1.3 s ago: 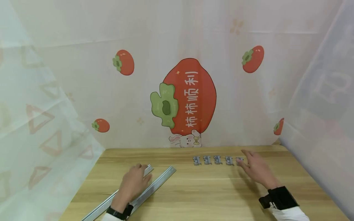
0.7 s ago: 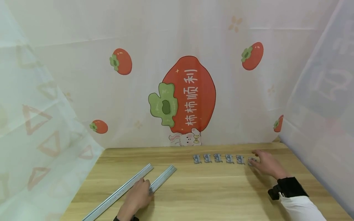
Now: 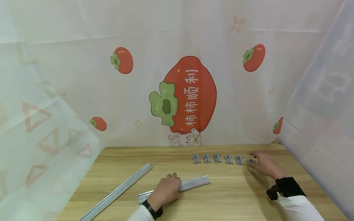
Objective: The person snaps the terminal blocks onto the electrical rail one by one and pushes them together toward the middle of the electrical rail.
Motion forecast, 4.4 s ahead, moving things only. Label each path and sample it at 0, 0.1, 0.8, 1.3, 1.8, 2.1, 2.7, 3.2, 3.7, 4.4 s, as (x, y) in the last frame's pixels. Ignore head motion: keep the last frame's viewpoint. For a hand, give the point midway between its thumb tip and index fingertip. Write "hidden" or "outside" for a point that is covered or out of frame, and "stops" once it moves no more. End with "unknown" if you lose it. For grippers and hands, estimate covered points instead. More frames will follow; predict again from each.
silver metal DIN rail: (175, 188) (180, 187) (194, 179) stops
small gray terminal block: (251, 162) (251, 162) (250, 162) (250, 162) (253, 163) (244, 157) (219, 158) (204, 164) (198, 167) (198, 167)
left hand: (175, 192) (179, 190) (192, 182) (187, 179) stops
right hand: (247, 161) (247, 161) (247, 162) (248, 163) (251, 162) (238, 158) (216, 157) (200, 165) (194, 166) (195, 167)

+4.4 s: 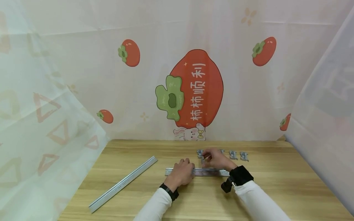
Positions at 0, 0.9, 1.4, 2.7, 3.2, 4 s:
small gray terminal block: (203, 162) (198, 169) stops
right hand: (199, 162) (195, 170) (194, 172) (211, 166) (228, 160) (201, 154)

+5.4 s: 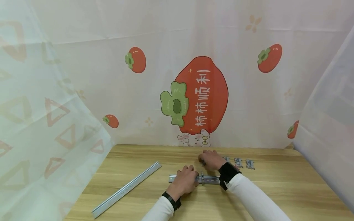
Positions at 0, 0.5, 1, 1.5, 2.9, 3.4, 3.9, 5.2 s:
small gray terminal block: (202, 161) (209, 160) (215, 165) (215, 168) (208, 175) (208, 177) stops
right hand: (199, 165) (204, 162) (210, 167) (211, 168) (206, 173) (205, 178) (205, 179) (218, 176)

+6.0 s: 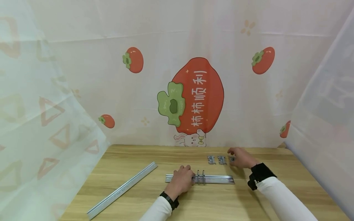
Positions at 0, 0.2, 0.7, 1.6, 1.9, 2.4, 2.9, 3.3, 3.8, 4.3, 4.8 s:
small gray terminal block: (232, 161) (233, 160) (232, 160) (225, 159) (218, 161) (215, 165) (212, 167) (212, 169) (212, 175) stops
right hand: (227, 160) (227, 159) (229, 163) (220, 158) (215, 159) (212, 164) (209, 167) (209, 168) (210, 174) (208, 179) (208, 179)

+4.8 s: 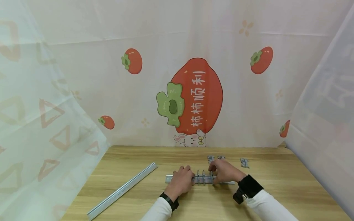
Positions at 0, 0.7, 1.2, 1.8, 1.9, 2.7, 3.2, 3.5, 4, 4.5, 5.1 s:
small gray terminal block: (211, 177) (211, 177) (211, 176) (211, 176) (211, 176) (201, 177) stops
right hand: (208, 179) (208, 180) (215, 180) (212, 180) (212, 180) (201, 182) (199, 179) stops

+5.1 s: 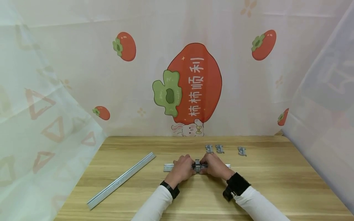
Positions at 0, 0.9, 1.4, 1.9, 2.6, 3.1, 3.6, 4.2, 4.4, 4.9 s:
silver metal DIN rail: (123, 179) (123, 179) (123, 179) (123, 179) (123, 179) (127, 181) (177, 184) (200, 183) stops
left hand: (193, 170) (164, 173) (162, 167) (143, 166) (123, 181) (127, 185) (172, 189) (196, 187) stops
right hand: (197, 169) (220, 170) (221, 165) (227, 166) (231, 174) (230, 172) (228, 165) (227, 165) (223, 161) (210, 151)

